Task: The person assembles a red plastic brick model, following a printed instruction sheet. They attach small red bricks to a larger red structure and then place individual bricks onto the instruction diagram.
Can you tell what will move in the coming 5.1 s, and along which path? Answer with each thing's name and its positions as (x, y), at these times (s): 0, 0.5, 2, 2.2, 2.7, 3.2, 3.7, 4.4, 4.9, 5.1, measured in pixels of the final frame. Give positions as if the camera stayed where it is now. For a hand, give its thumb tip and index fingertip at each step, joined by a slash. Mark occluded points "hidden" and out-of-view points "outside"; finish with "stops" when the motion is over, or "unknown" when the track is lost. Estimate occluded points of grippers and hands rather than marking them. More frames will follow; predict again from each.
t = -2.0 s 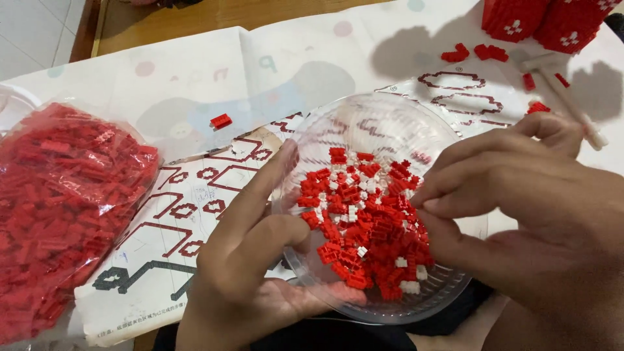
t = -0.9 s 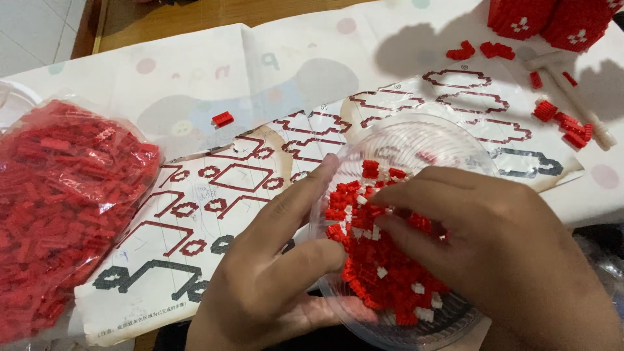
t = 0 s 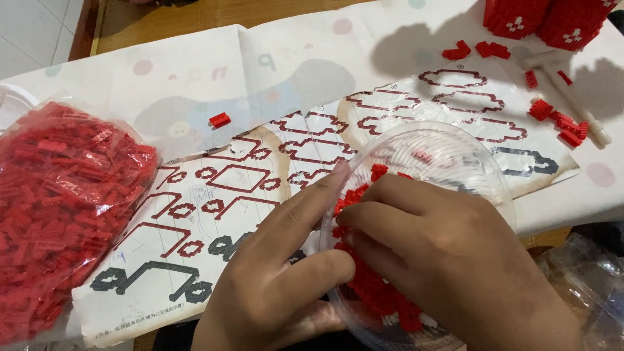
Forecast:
clear plastic bowl of red and white bricks: (417, 236) (372, 185) (492, 87) stops
long red brick strip: hidden hidden (364, 214) (355, 214) (354, 212) (350, 217) (349, 217) (349, 216) (357, 214) (358, 214)
tiny red brick: hidden (517, 150) hidden hidden hidden hidden hidden (390, 184) (382, 206) (377, 213)
left hand: (374, 288)/(336, 268) (368, 270)/(317, 207) (355, 223)/(358, 215) (348, 219)/(347, 216) (350, 213)/(341, 219) (345, 220)/(334, 228) (342, 227)/(341, 228) (357, 225)/(345, 205) (356, 220)/(355, 214) (356, 221)/(357, 212)
right hand: (358, 226)/(359, 233) (514, 156)/(476, 154) (497, 188)/(432, 157) (404, 208)/(375, 184) (389, 200)/(386, 185) (362, 218)/(358, 217) (364, 218)/(357, 221) (392, 191)/(394, 179) (384, 211)/(382, 204) (380, 219)/(377, 213)

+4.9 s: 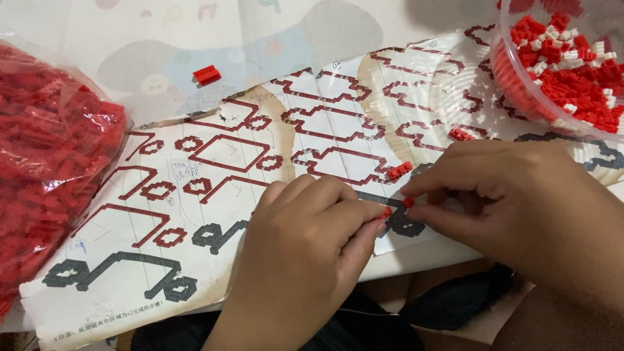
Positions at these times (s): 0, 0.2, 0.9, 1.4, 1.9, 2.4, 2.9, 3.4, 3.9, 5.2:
tiny red brick: (409, 202) (403, 211) (394, 209) (393, 210) (392, 210) (392, 210) (390, 211) hidden hidden hidden
left hand: (380, 221)/(380, 213) (380, 223)/(381, 211) (379, 223)/(376, 215) (380, 223)/(376, 216) (379, 224)/(375, 216) (379, 223)/(375, 216) (370, 222)/(375, 213) (375, 226)/(369, 236) (373, 221)/(364, 232) (382, 217)/(362, 224)
right hand: (412, 208)/(409, 200) (406, 218)/(402, 210) (401, 216)/(395, 207) (399, 218)/(393, 207) (399, 215)/(395, 208) (398, 213)/(394, 209) (406, 216)/(393, 210) (439, 240)/(399, 213) (428, 230)/(392, 210) (438, 228)/(400, 204)

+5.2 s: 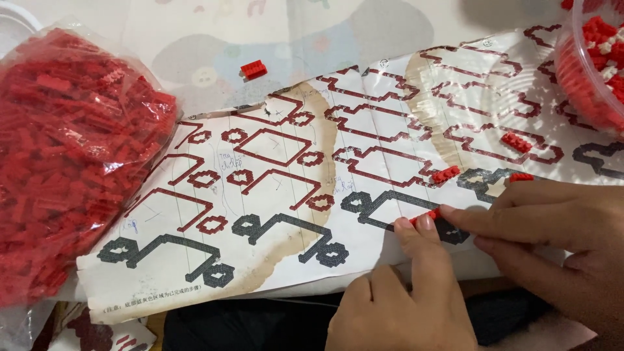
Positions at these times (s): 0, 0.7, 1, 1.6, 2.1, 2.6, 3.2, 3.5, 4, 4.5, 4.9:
left hand: (426, 218)/(405, 223) (361, 230)/(345, 174) (359, 233)/(348, 176) (362, 243)/(351, 184) (361, 243)/(354, 184) (361, 243)/(357, 182) (362, 244)/(357, 191) (362, 249)/(359, 184) stops
right hand: (482, 234)/(441, 207) (474, 232)/(435, 207) (448, 223)/(432, 194) (444, 223)/(436, 208) (444, 227)/(438, 211) (444, 226)/(439, 214) (443, 227)/(437, 213) (457, 236)/(442, 200) (522, 199)/(513, 169) (489, 208)/(478, 183) (457, 223)/(443, 202)

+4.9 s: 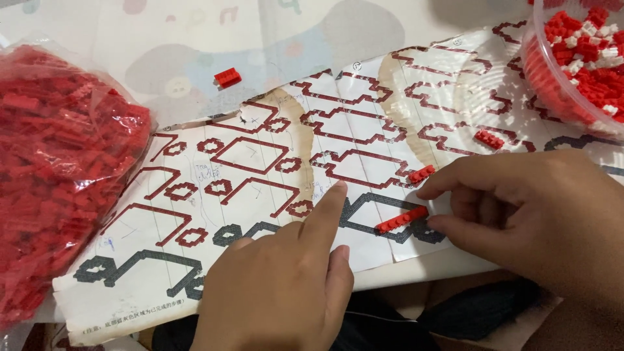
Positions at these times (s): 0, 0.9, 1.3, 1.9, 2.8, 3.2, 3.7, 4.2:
left hand: (342, 255)/(336, 186) (343, 256)/(322, 183) (344, 256)/(323, 184) (344, 257)/(325, 186) (345, 255)/(331, 183) (345, 258)/(333, 187) (356, 270)/(355, 202) (369, 280)/(395, 224)

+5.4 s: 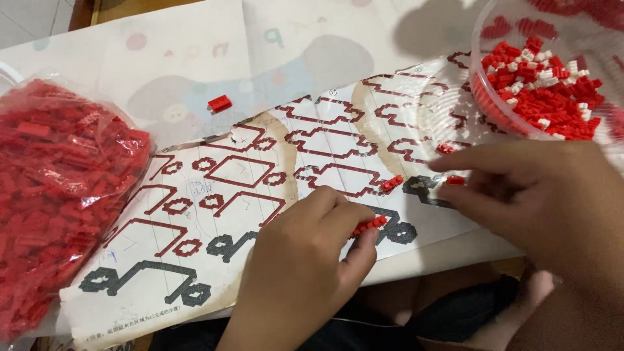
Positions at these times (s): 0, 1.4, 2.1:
small red brick: (455, 180) (388, 220) (388, 220)
right hand: (440, 190)/(433, 167) (399, 224)/(392, 219) (401, 223)/(392, 218)

